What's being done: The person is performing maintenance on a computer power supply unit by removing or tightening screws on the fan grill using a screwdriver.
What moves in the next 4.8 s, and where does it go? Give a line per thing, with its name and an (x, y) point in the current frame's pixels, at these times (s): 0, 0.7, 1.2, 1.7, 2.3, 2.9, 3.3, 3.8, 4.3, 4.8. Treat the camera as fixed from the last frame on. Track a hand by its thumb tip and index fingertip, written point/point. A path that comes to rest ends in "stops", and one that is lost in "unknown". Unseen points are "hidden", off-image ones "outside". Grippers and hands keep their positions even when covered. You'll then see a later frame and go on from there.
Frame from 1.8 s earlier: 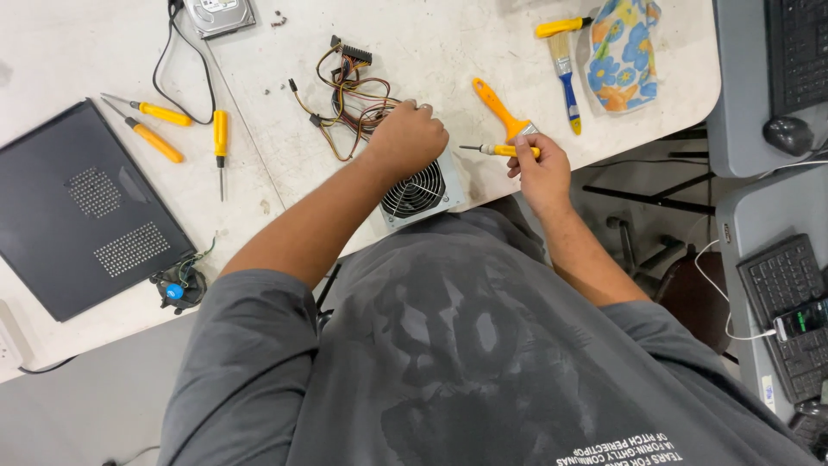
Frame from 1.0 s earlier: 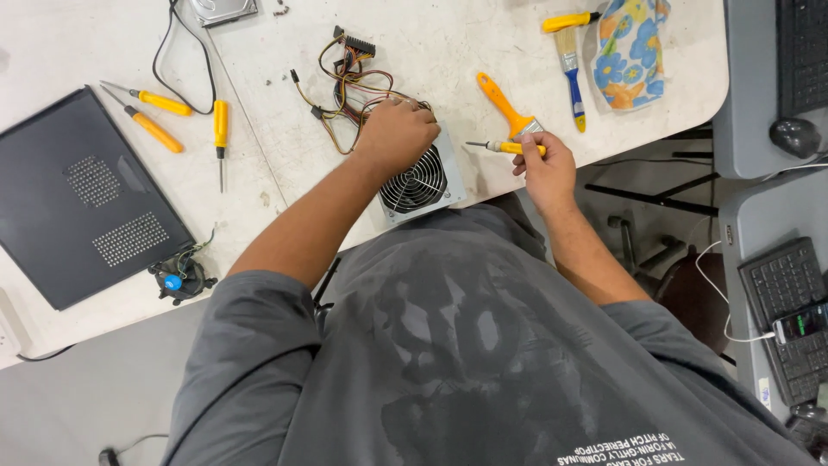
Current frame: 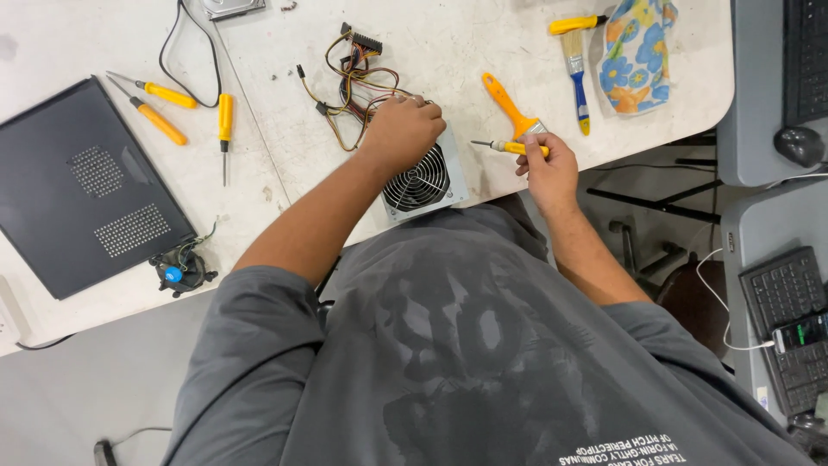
yellow screwdriver with a white collar: (514, 148) (517, 147) (519, 140) (477, 152) (473, 150) (496, 113) (489, 112) stops
right hand: (531, 135)/(521, 138) (535, 134)/(525, 139) (504, 136)/(499, 136) (449, 137)/(454, 145) (449, 134)/(453, 143) (462, 130)/(460, 133) stops

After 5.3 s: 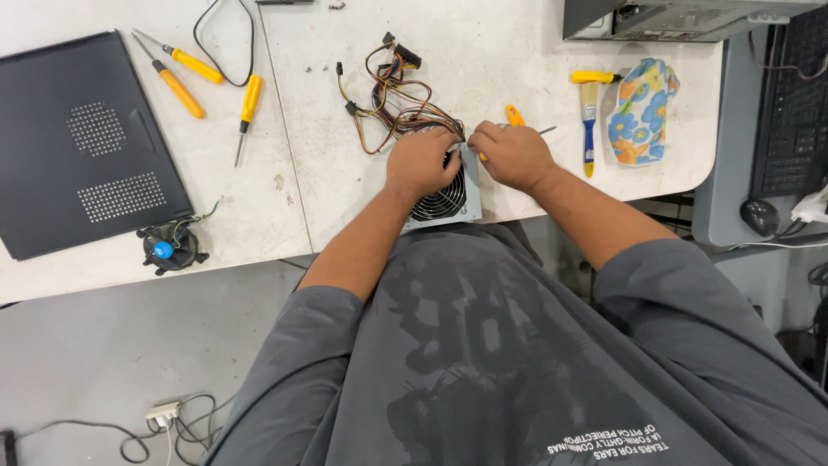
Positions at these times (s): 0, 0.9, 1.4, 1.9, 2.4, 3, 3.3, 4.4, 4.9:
yellow screwdriver with a white collar: (510, 146) (516, 153) (489, 186) stops

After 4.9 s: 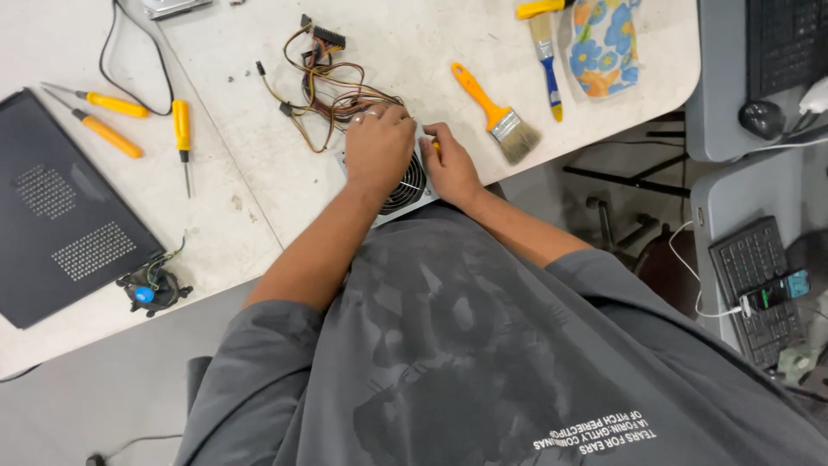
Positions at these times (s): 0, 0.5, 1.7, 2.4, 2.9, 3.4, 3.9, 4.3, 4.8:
yellow screwdriver with a white collar: (440, 157) (441, 157) (467, 154) (428, 112) (430, 113) (425, 114) (425, 116) (432, 114) (415, 122)
left hand: (412, 128)/(408, 128) (410, 122)/(405, 117) (398, 129)/(394, 114) (401, 148)/(377, 130) (404, 144)/(378, 135) stops
right hand: (422, 141)/(423, 132) (421, 140)/(423, 134) (452, 144)/(464, 155) (428, 104)/(433, 98) (420, 109)/(447, 102) (423, 121)/(442, 110) (433, 120)/(440, 109) (433, 115)/(459, 108) (433, 117)/(426, 114)

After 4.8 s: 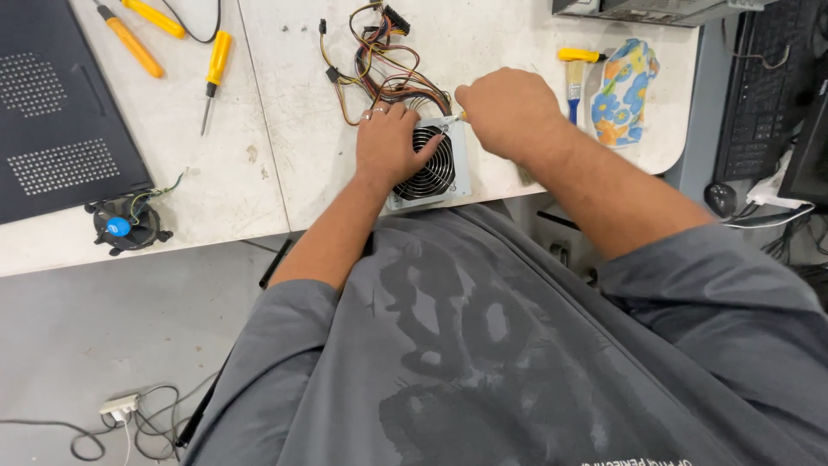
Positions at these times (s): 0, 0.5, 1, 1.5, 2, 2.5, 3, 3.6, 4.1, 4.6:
yellow screwdriver with a white collar: (468, 114) (486, 116) (491, 118) (488, 120) (482, 117) (481, 110) (480, 102) (504, 105) (548, 142) (541, 138)
left hand: (440, 137)/(412, 129) (441, 136)/(414, 126) (440, 136)/(414, 124) (439, 139)/(416, 122) (438, 137)/(415, 120) (440, 134)/(411, 128) (440, 134)/(412, 128) (443, 147)/(417, 122) (434, 160)/(410, 104) (434, 155)/(414, 117)
right hand: (488, 113)/(479, 110) (492, 125)/(498, 111) (491, 122)/(506, 121) (495, 126)/(496, 118) (489, 124)/(490, 114) (488, 113)/(507, 115) (476, 97)/(501, 109) (515, 103)/(512, 102) (553, 146)/(551, 131) (564, 127)/(545, 128)

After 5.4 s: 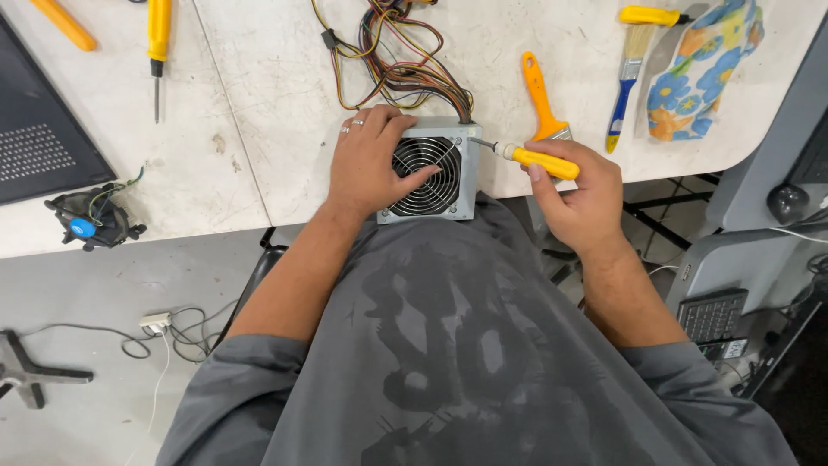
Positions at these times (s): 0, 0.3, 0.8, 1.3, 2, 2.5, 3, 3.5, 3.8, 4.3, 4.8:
yellow screwdriver with a white collar: (528, 157) (521, 167) (525, 164) (545, 173) (532, 161) (523, 161) (534, 162) (499, 182) (500, 178) (502, 164) (481, 135)
left hand: (436, 171)/(411, 123) (436, 172)/(412, 122) (437, 167)/(411, 121) (465, 135)/(470, 128) (444, 95)/(453, 97) (346, 99)/(366, 98) (427, 141)/(422, 130) (476, 159)/(464, 120) (472, 152)/(466, 119) stops
right hand: (531, 163)/(530, 141) (526, 176)/(530, 154) (531, 169)/(532, 149) (557, 181)/(554, 164) (540, 165)/(537, 151) (529, 162)/(531, 150) (553, 164)/(546, 157) (502, 205)/(502, 174) (502, 203)/(502, 173) (506, 178)/(503, 155) (517, 148)/(512, 152)

